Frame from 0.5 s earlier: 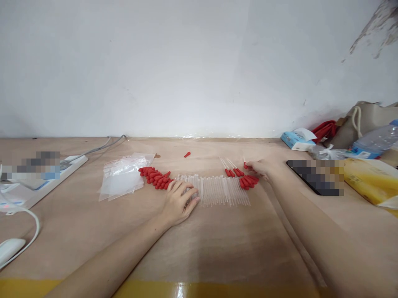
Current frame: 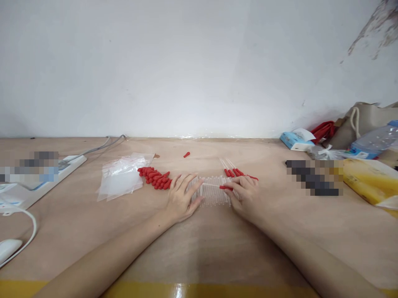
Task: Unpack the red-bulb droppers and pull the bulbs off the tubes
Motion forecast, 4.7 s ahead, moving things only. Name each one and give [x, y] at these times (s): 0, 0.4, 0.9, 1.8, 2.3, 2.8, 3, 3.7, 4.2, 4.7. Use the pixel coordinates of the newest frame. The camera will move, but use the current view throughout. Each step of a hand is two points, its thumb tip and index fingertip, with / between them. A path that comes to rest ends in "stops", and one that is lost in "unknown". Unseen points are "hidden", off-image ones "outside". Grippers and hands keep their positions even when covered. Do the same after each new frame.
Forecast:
red rubber bulb: [225, 188] [217, 201] [219, 206] [249, 170] [248, 173] hidden hidden hidden hidden hidden
clear dropper tube: [211, 185] [205, 201] [208, 205] [203, 187] [204, 189] hidden hidden hidden hidden hidden
red rubber bulb: [240, 172] [240, 172] [240, 172] [240, 172] [240, 172] [241, 171] [240, 162] [218, 201] [219, 202] [241, 185]
clear dropper tube: [233, 164] [233, 164] [233, 164] [233, 164] [233, 164] [233, 162] [234, 152] [208, 200] [208, 202] [202, 191]
left hand: [201, 196]/[204, 182] [206, 202]/[207, 202] [205, 204]/[207, 205] [202, 190]/[209, 187] [215, 213]/[216, 191] [208, 205]/[212, 188] [207, 200]/[210, 181] [211, 201]/[213, 200] [210, 201]/[213, 202] [199, 193]/[202, 191]
right hand: [228, 189]/[224, 185] [224, 201]/[220, 202] [228, 206]/[227, 208] [250, 170]/[251, 171] [242, 168]/[246, 174] [237, 168]/[242, 172] [238, 160]/[241, 166] [223, 200]/[220, 199] [225, 202]/[222, 203] [243, 189]/[238, 185]

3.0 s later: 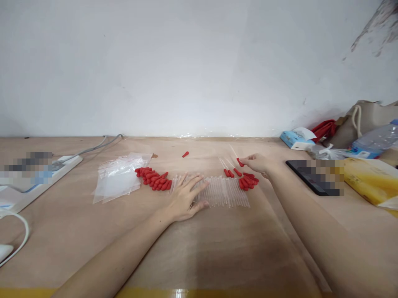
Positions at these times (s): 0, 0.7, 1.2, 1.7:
red rubber bulb: [240, 162] [218, 203] [219, 204] [242, 186]
clear dropper tube: [233, 152] [208, 202] [207, 204] [201, 192]
left hand: [206, 202]/[210, 182] [211, 202]/[213, 202] [209, 202]/[212, 203] [198, 194]/[201, 192]
right hand: [237, 160]/[241, 166] [223, 202]/[220, 201] [224, 204]/[221, 204] [243, 190]/[238, 186]

